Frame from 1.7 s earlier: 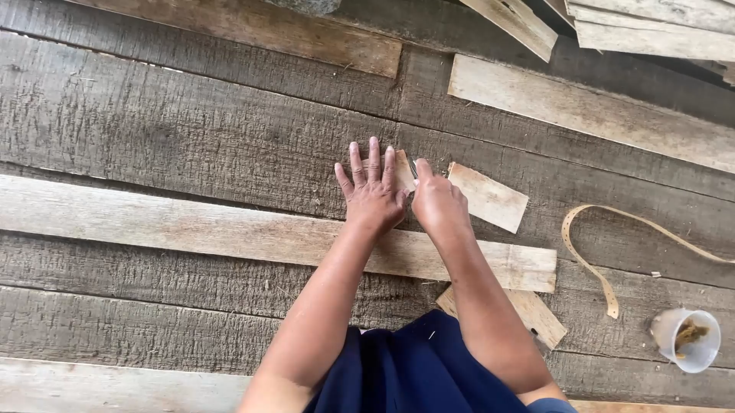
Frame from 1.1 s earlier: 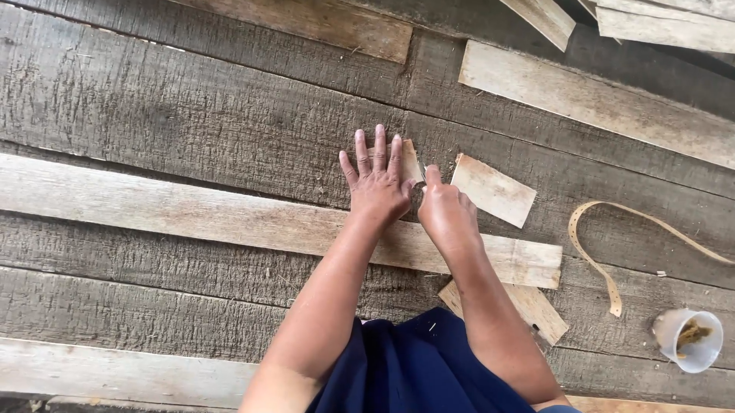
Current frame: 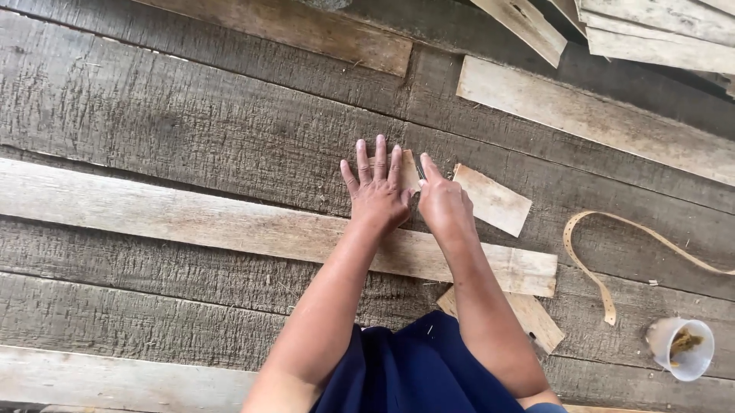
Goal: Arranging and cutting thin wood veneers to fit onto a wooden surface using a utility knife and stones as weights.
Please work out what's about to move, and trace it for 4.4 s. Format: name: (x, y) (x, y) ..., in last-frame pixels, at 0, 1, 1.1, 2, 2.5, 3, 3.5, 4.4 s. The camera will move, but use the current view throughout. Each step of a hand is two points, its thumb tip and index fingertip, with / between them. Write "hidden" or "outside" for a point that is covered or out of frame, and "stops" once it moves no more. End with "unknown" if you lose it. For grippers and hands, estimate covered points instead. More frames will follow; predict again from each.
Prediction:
red utility knife: (420, 172) hidden hidden hidden hidden (398, 240) stops
small square veneer piece: (405, 171) (406, 165) (406, 163) (409, 161) (410, 157) (425, 130) (435, 23) (428, 10)
left hand: (409, 191)/(393, 149) (409, 183)/(393, 142) (409, 182)/(393, 140) (409, 182)/(395, 138) (413, 182)/(400, 136) (412, 144)/(417, 92) (407, 49)/(412, 12) (409, 27)/outside
right hand: (423, 184)/(421, 159) (428, 210)/(429, 182) (431, 216)/(429, 188) (429, 187)/(426, 162) (437, 228)/(436, 200) (447, 153)/(457, 145) (463, 41)/(469, 33) (447, 40)/(454, 22)

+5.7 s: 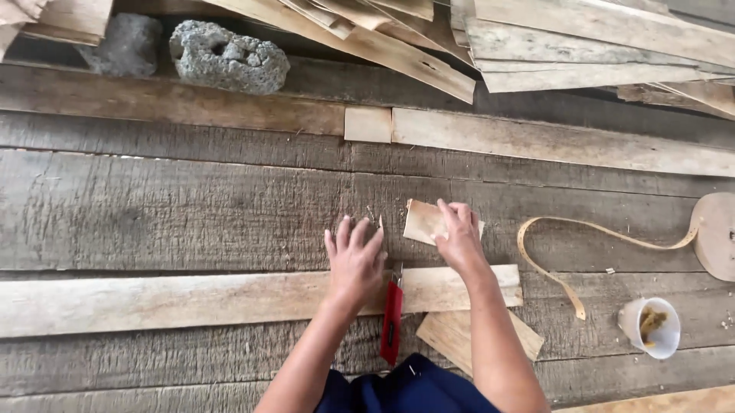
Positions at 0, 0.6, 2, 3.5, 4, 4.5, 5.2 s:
red utility knife: (393, 318) (393, 271) (448, 316) (424, 367) (424, 369) (439, 369) (451, 367)
small rectangular pale veneer piece: (434, 224) (463, 269) stops
long pale veneer strip: (241, 299) (245, 298) outside outside outside outside outside
left hand: (384, 254)/(382, 232) (379, 331)/(370, 279) (381, 386)/(375, 380) outside/(331, 407) (345, 405)/(331, 395) outside/(323, 396) outside/(323, 398)
right hand: (436, 239)/(439, 202) (403, 327)/(415, 292) (472, 393)/(491, 353) outside/(458, 395) outside/(459, 391) outside/(466, 387) outside/(470, 387)

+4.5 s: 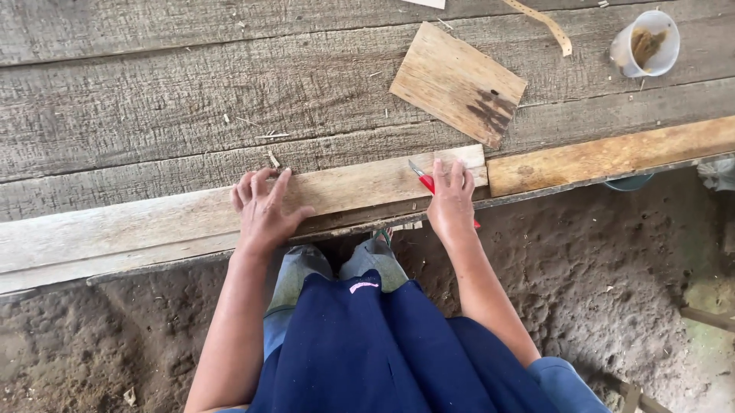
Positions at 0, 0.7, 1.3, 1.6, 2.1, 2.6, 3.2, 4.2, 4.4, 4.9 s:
red utility knife: (427, 182) (435, 180) (401, 180) (334, 210) (309, 218) (304, 218) (302, 236) (325, 280) (308, 232) (295, 218)
long pale veneer strip: (212, 212) (209, 218) (198, 226) (191, 227) (184, 227) (180, 229) (183, 229) (184, 225) (184, 229) (173, 226)
left hand: (312, 212)/(290, 174) (313, 223)/(290, 175) (303, 221)/(292, 183) (294, 219)/(284, 186) (297, 231)/(280, 184) (294, 232)/(277, 185) (295, 229)/(276, 183) (290, 221)/(272, 175) (294, 225)/(274, 179) (287, 223)/(271, 176)
right hand: (440, 199)/(438, 161) (442, 197)/(444, 161) (404, 190)/(405, 166) (327, 213)/(333, 208) (301, 218)/(313, 208) (295, 213)/(308, 207) (289, 224)/(306, 219) (308, 258)/(324, 256) (298, 224)/(316, 222) (282, 204)/(299, 201)

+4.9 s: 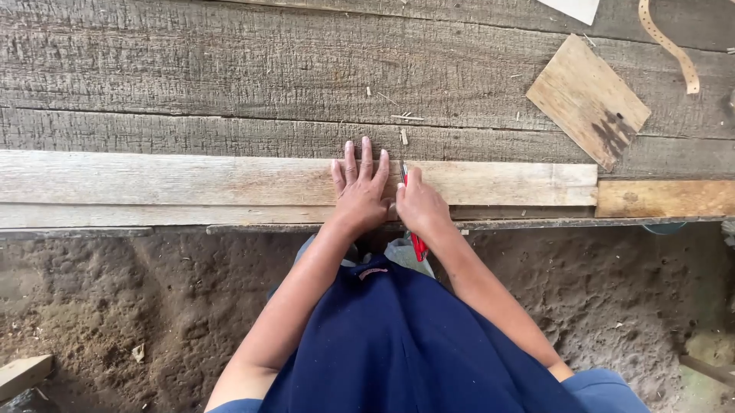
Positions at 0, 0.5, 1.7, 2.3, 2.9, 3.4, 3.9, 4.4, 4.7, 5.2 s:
red utility knife: (410, 201) (415, 214) (432, 221) (411, 195) (418, 219) (439, 252) (474, 135) stops
long pale veneer strip: (276, 181) (281, 180) (288, 181) (277, 169) (275, 171) (286, 172) (272, 186) (324, 217) (262, 196) (227, 140)
short pale veneer strip with split end: hidden hidden hidden hidden hidden hidden hidden hidden outside (679, 306)
left hand: (388, 203)/(384, 153) (389, 196)/(383, 148) (390, 196)/(385, 145) (387, 194)/(384, 143) (390, 188)/(384, 140) (388, 192)/(385, 142) (387, 186)/(388, 164) (432, 184)/(417, 178) (421, 160)/(410, 155) (428, 171)/(426, 168)
right hand: (401, 185)/(410, 184) (403, 194)/(412, 191) (418, 202)/(426, 202) (401, 176)/(409, 176) (403, 193)/(413, 191) (414, 231)/(418, 234) (417, 163)/(421, 162) (448, 176)/(463, 174) (443, 161)/(452, 160) (445, 166)/(453, 157)

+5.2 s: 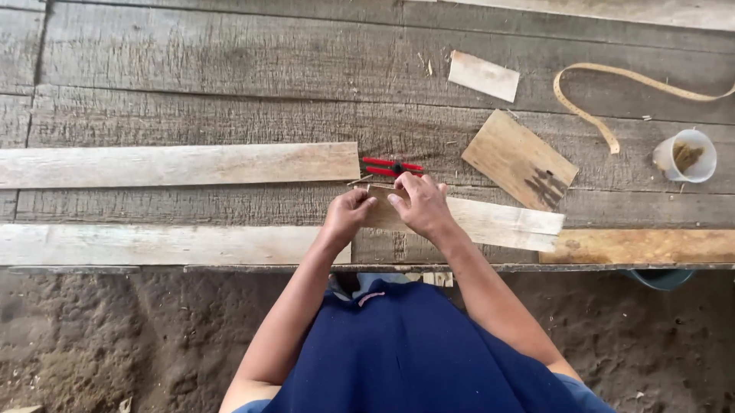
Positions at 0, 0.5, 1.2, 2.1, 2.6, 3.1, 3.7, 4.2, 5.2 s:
red utility knife: (390, 168) (390, 168) (390, 168) (390, 168) (370, 168) (385, 167) stops
long pale veneer strip: (184, 165) (184, 165) (184, 165) (184, 165) (184, 165) (135, 133) (129, 47) outside outside
short pale veneer strip with split end: (471, 219) (458, 232) (448, 210) (436, 228) (452, 196) stops
left hand: (375, 201)/(376, 201) (357, 222)/(363, 205) (385, 229)/(380, 197) (373, 232)/(379, 214) (306, 192)/(292, 183) (238, 167)/(242, 173) (250, 114)/(251, 116) (298, 69)/(298, 62) outside
right hand: (390, 197)/(398, 190) (409, 219)/(412, 215) (427, 222)/(435, 200) (449, 213)/(452, 198) (383, 179)/(385, 161) (322, 170)/(318, 133) (348, 97)/(363, 72) (406, 112)/(410, 98) outside

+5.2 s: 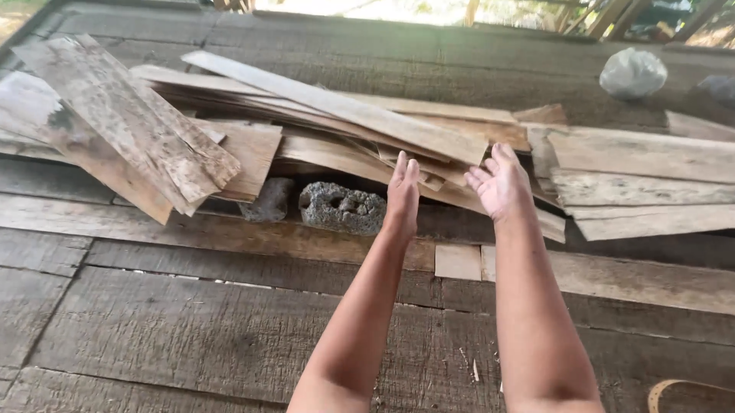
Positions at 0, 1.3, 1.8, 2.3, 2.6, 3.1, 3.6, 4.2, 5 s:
left hand: (411, 161)/(399, 152) outside outside outside outside outside outside outside outside
right hand: (500, 142)/(506, 140) outside/(557, 410) outside outside outside outside outside outside outside

